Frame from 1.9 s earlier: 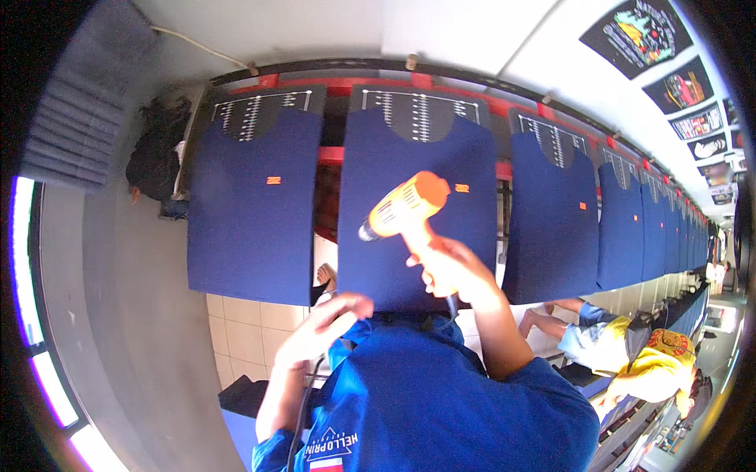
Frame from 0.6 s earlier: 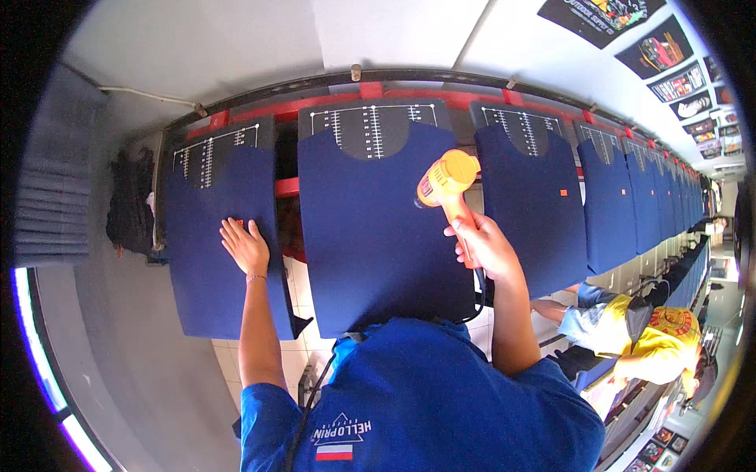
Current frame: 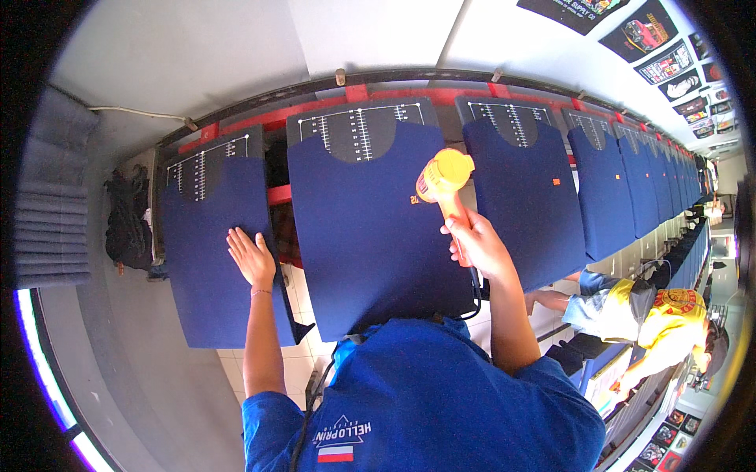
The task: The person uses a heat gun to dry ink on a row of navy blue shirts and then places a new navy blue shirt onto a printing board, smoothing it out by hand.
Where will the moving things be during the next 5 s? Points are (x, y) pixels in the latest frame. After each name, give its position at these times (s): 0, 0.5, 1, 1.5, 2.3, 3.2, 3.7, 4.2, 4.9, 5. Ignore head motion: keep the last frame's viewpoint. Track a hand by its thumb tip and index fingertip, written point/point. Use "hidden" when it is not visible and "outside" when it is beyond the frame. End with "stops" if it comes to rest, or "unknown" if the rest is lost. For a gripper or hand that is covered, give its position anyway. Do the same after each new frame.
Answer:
orange heat gun with cord: (444, 181) (451, 183) (445, 181) (590, 188) (587, 170) (585, 171) (586, 172) (590, 171) stops
left hand: (257, 235)/(234, 229) (257, 238)/(236, 230) (323, 276)/(298, 264) (381, 231)/(354, 225) (417, 205)/(389, 198) unknown
right hand: (449, 219)/(445, 218) (454, 221)/(450, 222) (451, 221)/(447, 221) (592, 216)/(582, 212) (596, 193)/(586, 194) (592, 198)/(582, 195) (595, 197)/(585, 197) (592, 198)/(585, 199) (585, 190)/(577, 195) (588, 192)/(581, 196)

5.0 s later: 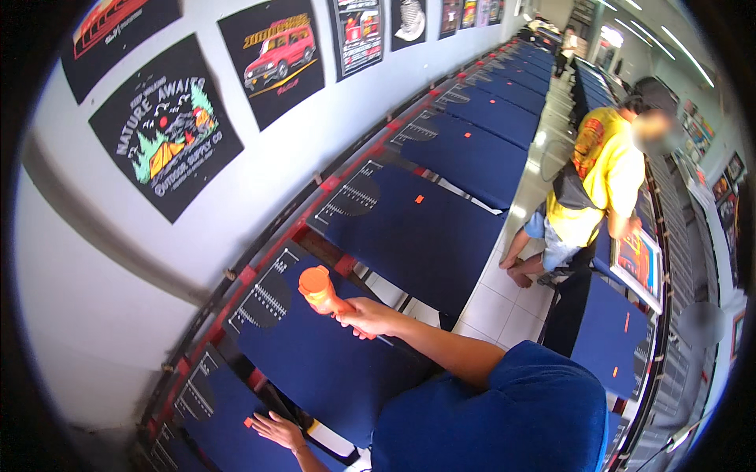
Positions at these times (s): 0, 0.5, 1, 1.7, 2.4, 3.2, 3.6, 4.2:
orange heat gun with cord: (319, 291) (419, 217) (436, 164) (428, 172) (424, 173) (429, 170) (427, 172) (413, 183)
left hand: (270, 414)/(254, 415) (341, 378)/(321, 386) (344, 328)/(323, 338) (348, 321)/(326, 329) (347, 315)/(324, 323) (347, 319)/(326, 327) (343, 322)/(322, 329) (362, 322)/(340, 328)
right hand: (337, 317)/(342, 322) (441, 233)/(435, 241) (452, 179)/(451, 187) (447, 185)/(442, 192) (442, 188)/(438, 192) (446, 187)/(445, 191) (445, 187)/(441, 192) (433, 196)/(427, 200)

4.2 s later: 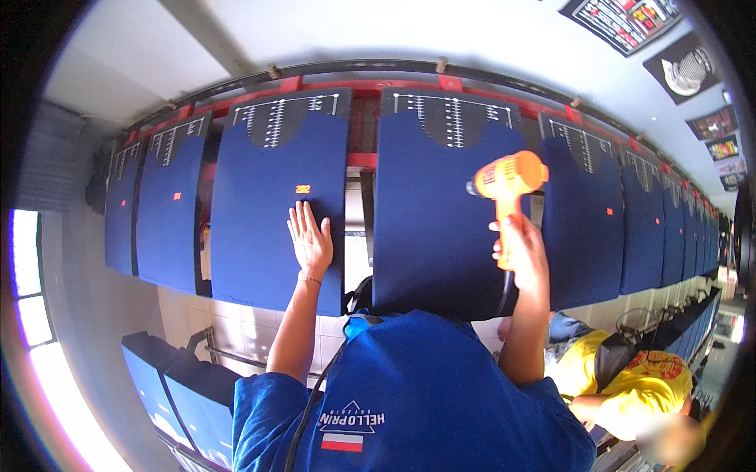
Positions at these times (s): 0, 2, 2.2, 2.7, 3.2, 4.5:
orange heat gun with cord: (508, 179) (581, 227) (637, 228) (643, 211) (639, 208) (606, 202)
left hand: (324, 220)/(304, 204) (282, 255)/(262, 252) (397, 243)/(376, 227) (484, 214)/(468, 192) (490, 215)/(475, 194) (464, 282)/(460, 278)
right hand: (505, 217)/(499, 211) (576, 268)/(564, 263) (630, 253)/(619, 251) (638, 230)/(630, 229) (636, 228)/(628, 226) (607, 230)/(596, 229)

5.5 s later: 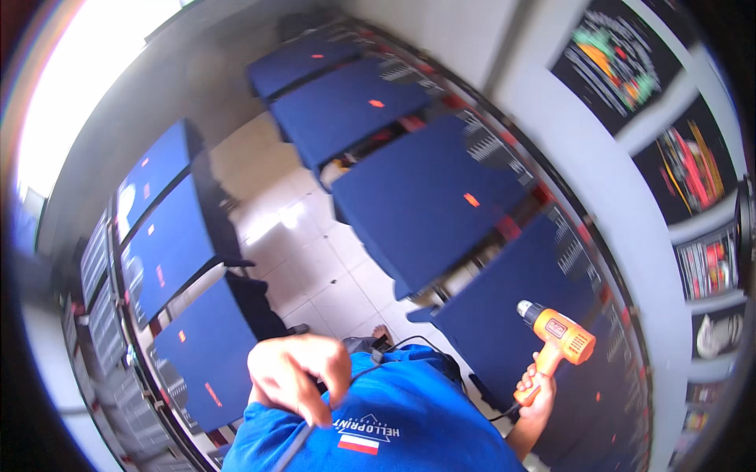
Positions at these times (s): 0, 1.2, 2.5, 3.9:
orange heat gun with cord: (560, 336) (165, 115) (147, 140) (147, 140)
left hand: (303, 424)/(324, 421) (183, 189)/(191, 187) (188, 152)/(196, 150) (411, 270)/(434, 260)
right hand: (540, 373)/(538, 355) (184, 119)/(189, 118) (173, 141)/(161, 145) (333, 411)/(336, 414)

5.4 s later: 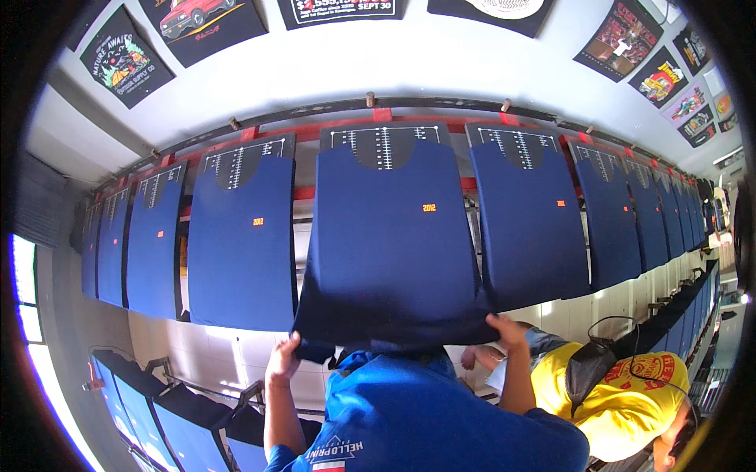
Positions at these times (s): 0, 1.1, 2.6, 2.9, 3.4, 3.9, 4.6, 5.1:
navy shirt with orange 2012 print: (390, 245) (412, 270) (391, 211) (392, 189) (390, 189) (389, 192) (391, 236) (392, 240)
left hand: (297, 336)/(302, 325) (253, 275)/(239, 264) (344, 167)/(343, 160) (344, 154)/(338, 154) (344, 145)/(336, 146) (346, 146)/(338, 145) (306, 299)/(322, 303) (311, 323)/(323, 322)
right hand: (488, 309)/(478, 306) (542, 250)/(539, 247) (439, 167)/(442, 158) (450, 151)/(453, 150) (440, 141)/(444, 141) (438, 143)/(442, 139) (482, 280)/(465, 292) (494, 311)/(481, 306)

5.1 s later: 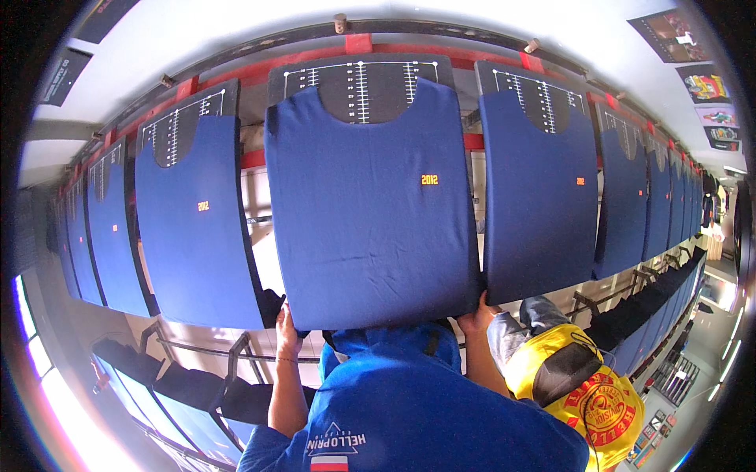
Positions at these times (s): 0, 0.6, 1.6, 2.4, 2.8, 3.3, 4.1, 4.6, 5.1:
navy shirt with orange 2012 print: (541, 205) (541, 205) (541, 205) (541, 205) (541, 205) (541, 205) (537, 211) (602, 223) (578, 225)
left hand: (284, 304)/(297, 299) (273, 240)/(289, 238) (259, 172)/(256, 167) (278, 118)/(263, 101) (385, 221)/(369, 187) (473, 308)/(479, 276) (451, 299)/(454, 293) (567, 218)/(566, 196) (522, 325)/(512, 307)
right hand: (485, 290)/(471, 280) (378, 280)/(372, 240) (303, 314)/(282, 278) (411, 248)/(407, 205) (411, 299)/(418, 264) (529, 255)/(539, 243) (577, 273)/(561, 276) (625, 208)/(608, 198) (570, 269)/(566, 276)

